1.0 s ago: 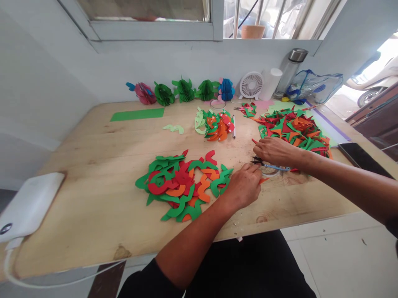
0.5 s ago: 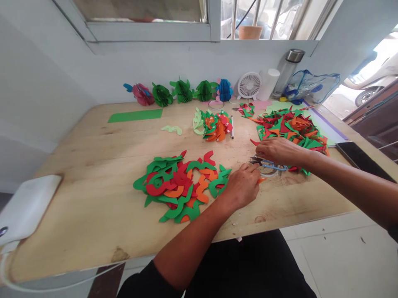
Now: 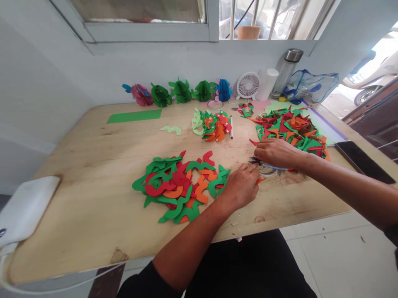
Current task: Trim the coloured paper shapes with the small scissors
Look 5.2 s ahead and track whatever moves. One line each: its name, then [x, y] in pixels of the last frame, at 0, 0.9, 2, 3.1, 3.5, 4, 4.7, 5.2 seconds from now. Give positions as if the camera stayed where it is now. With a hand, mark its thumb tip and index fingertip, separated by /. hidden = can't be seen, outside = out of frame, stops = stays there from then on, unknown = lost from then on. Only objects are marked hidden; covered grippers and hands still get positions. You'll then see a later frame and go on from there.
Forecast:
orange paper cutout: [260, 180] [260, 180] [260, 180] [260, 180] [258, 175] [236, 161] [231, 154] [230, 157]
left hand: [255, 182]/[257, 181] [256, 182]/[258, 181] [256, 182]/[258, 180] [256, 183]/[258, 182] [255, 178]/[259, 177] [242, 156]/[237, 156] [237, 154]/[233, 152] [237, 155]/[229, 150]
right hand: [258, 157]/[262, 159] [257, 157]/[260, 159] [257, 159]/[259, 160] [263, 154]/[263, 156] [270, 158]/[269, 164] [253, 151]/[251, 153] [244, 151]/[240, 152] [242, 153]/[241, 158]

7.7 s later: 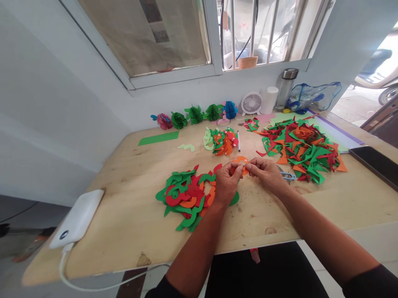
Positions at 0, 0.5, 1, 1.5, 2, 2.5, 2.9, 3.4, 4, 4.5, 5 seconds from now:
left hand: [243, 166]/[244, 169] [243, 165]/[244, 167] [242, 168]/[244, 169] [245, 170]/[249, 169] [240, 169]/[244, 161] [245, 171]/[241, 155] [243, 165]/[241, 162] [244, 166]/[246, 167] stops
right hand: [246, 165]/[248, 173] [249, 163]/[248, 165] [249, 162]/[248, 168] [248, 163]/[252, 173] [248, 163]/[250, 170] [247, 164]/[248, 170] stops

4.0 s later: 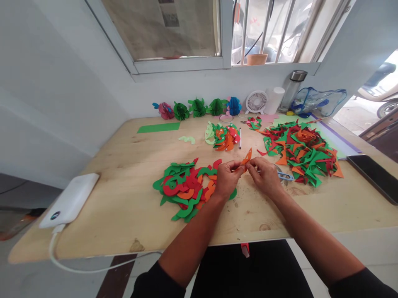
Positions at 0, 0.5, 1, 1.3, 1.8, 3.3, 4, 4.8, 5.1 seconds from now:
orange paper cutout: [246, 160] [246, 160] [243, 160] [245, 161] [243, 161] [249, 162] [244, 166] [255, 154] [240, 149]
left hand: [246, 167]/[248, 166] [244, 167]/[246, 165] [246, 164]/[245, 165] [246, 165]/[246, 166] [248, 166]/[248, 165] [246, 160]/[245, 168] [243, 160]/[242, 166] [241, 163]/[240, 168] [251, 176]/[250, 181]
right hand: [248, 165]/[247, 171] [248, 164]/[246, 170] [247, 163]/[247, 169] [246, 164]/[248, 169] [247, 164]/[248, 168] [249, 163]/[251, 165] [243, 168]/[248, 175] [248, 161]/[249, 166] [232, 159]/[239, 165]

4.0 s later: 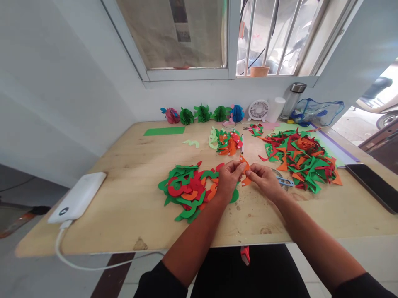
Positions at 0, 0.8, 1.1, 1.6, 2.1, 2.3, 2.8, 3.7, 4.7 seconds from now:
orange paper cutout: [246, 171] [256, 159] [241, 154] [214, 141] stops
left hand: [246, 164]/[244, 170] [244, 166]/[243, 171] [253, 178]/[253, 184] [248, 174]/[250, 178] [238, 162]/[239, 168] [239, 159]/[240, 163] [172, 184]/[175, 183] [173, 200]/[178, 196] [172, 192]/[174, 189]
right hand: [245, 172]/[250, 178] [250, 165]/[251, 170] [235, 163]/[242, 169] [229, 141]/[233, 149] [243, 194]/[244, 199] [243, 199]/[243, 202] [245, 200]/[243, 202] [246, 200]/[243, 200] [246, 202]/[244, 206]

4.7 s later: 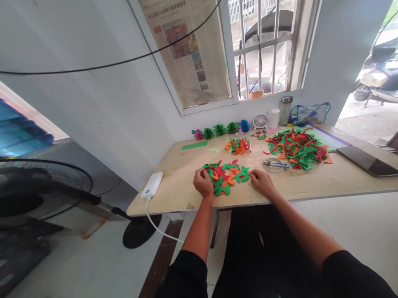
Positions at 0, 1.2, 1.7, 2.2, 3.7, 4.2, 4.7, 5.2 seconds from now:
red paper cutout: hidden [233, 165] [243, 162] [245, 158] [248, 156] [248, 157] [248, 157] [244, 167]
left hand: [203, 172]/[204, 170] [232, 165]/[235, 164] [242, 160]/[245, 161] [237, 149]/[236, 152] [245, 150]/[246, 154] [241, 148]/[239, 156] [236, 147]/[237, 155] [227, 148]/[230, 152]
right hand: [251, 175]/[250, 180] [247, 173]/[247, 179] [241, 153]/[243, 161] [243, 151]/[244, 156] [247, 150]/[246, 155] [247, 149]/[247, 154] [246, 149]/[246, 154] [241, 158]/[244, 164]

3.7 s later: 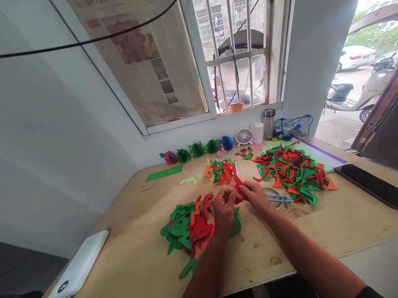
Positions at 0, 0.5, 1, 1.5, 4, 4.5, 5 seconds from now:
red paper cutout: [239, 190] [239, 190] [239, 190] [236, 203] [236, 210] stops
left hand: [236, 190]/[237, 194] [230, 189]/[229, 199] [223, 187]/[225, 196] [210, 188]/[214, 191] unknown
right hand: [237, 186]/[238, 193] [237, 186]/[239, 192] [237, 186]/[237, 192] [231, 198]/[236, 207] [227, 141]/[227, 141] [228, 138]/[228, 139] [235, 139]/[235, 140]

